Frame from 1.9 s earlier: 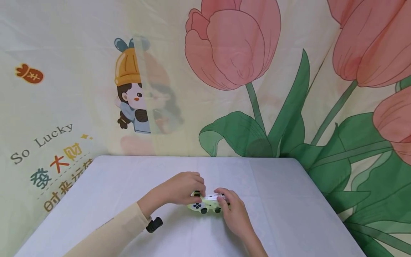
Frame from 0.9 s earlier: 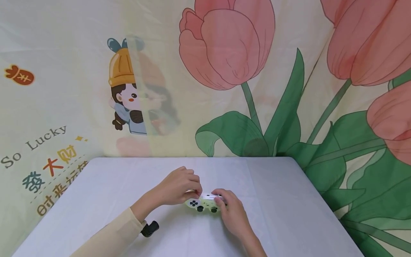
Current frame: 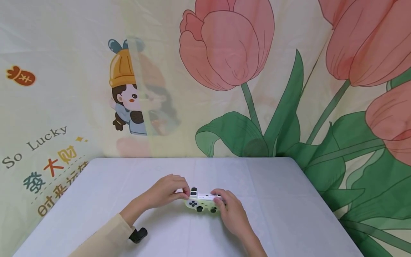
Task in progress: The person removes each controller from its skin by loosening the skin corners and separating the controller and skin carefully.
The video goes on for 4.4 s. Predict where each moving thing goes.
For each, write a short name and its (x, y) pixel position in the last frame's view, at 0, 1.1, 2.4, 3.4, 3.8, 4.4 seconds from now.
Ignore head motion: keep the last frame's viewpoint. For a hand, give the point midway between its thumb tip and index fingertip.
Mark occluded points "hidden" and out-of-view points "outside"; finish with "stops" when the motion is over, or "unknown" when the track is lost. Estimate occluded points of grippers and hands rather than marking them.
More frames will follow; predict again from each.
right hand: (211, 196) (211, 191) (212, 190) (212, 188) (213, 185) (216, 191)

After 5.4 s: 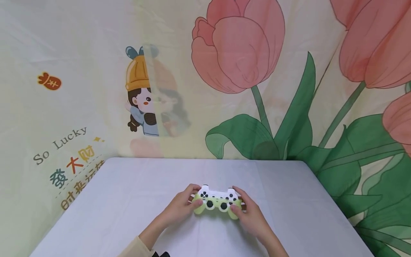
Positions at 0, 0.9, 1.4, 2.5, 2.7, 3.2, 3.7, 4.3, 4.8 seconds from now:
white game controller: (218, 198) (213, 208) stops
light green silicone controller skin: (216, 206) (212, 216) (210, 217) stops
left hand: (201, 197) (196, 208) (195, 211) (196, 209) stops
right hand: (230, 197) (226, 207) (224, 206) (217, 212) (217, 212) (218, 213) (220, 223) (220, 227) (219, 220)

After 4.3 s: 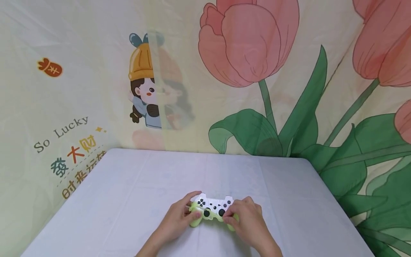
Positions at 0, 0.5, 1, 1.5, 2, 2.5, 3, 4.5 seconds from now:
white game controller: (214, 206) (214, 205) (209, 205) (206, 204) (205, 204) (205, 205) (209, 205) (215, 205)
light green silicone controller skin: (211, 216) (211, 215) (202, 215) (199, 215) (198, 215) (198, 215) (197, 216) (214, 214)
right hand: (222, 223) (221, 216) (210, 210) (207, 211) (207, 209) (207, 215) (208, 222) (224, 208)

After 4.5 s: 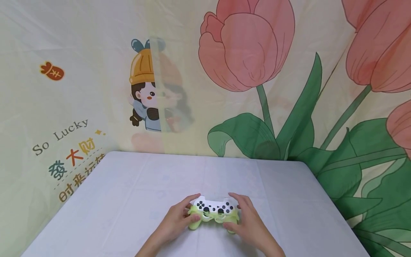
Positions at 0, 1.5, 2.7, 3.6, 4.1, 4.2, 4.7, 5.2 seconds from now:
white game controller: (214, 207) (212, 198) (213, 205) stops
light green silicone controller skin: (213, 216) (212, 206) (212, 214) stops
left hand: (199, 207) (195, 209) (195, 219) (193, 217) stops
right hand: (223, 210) (226, 211) (229, 221) (227, 219) (227, 215) (227, 215) (228, 216) (229, 218)

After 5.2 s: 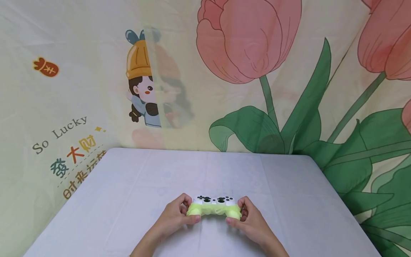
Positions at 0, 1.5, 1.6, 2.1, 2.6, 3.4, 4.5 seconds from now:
left hand: (194, 214) (194, 218) (194, 218) (193, 222) (192, 218) (192, 211) (192, 214)
right hand: (231, 215) (230, 220) (230, 221) (230, 225) (229, 219) (231, 214) (229, 215)

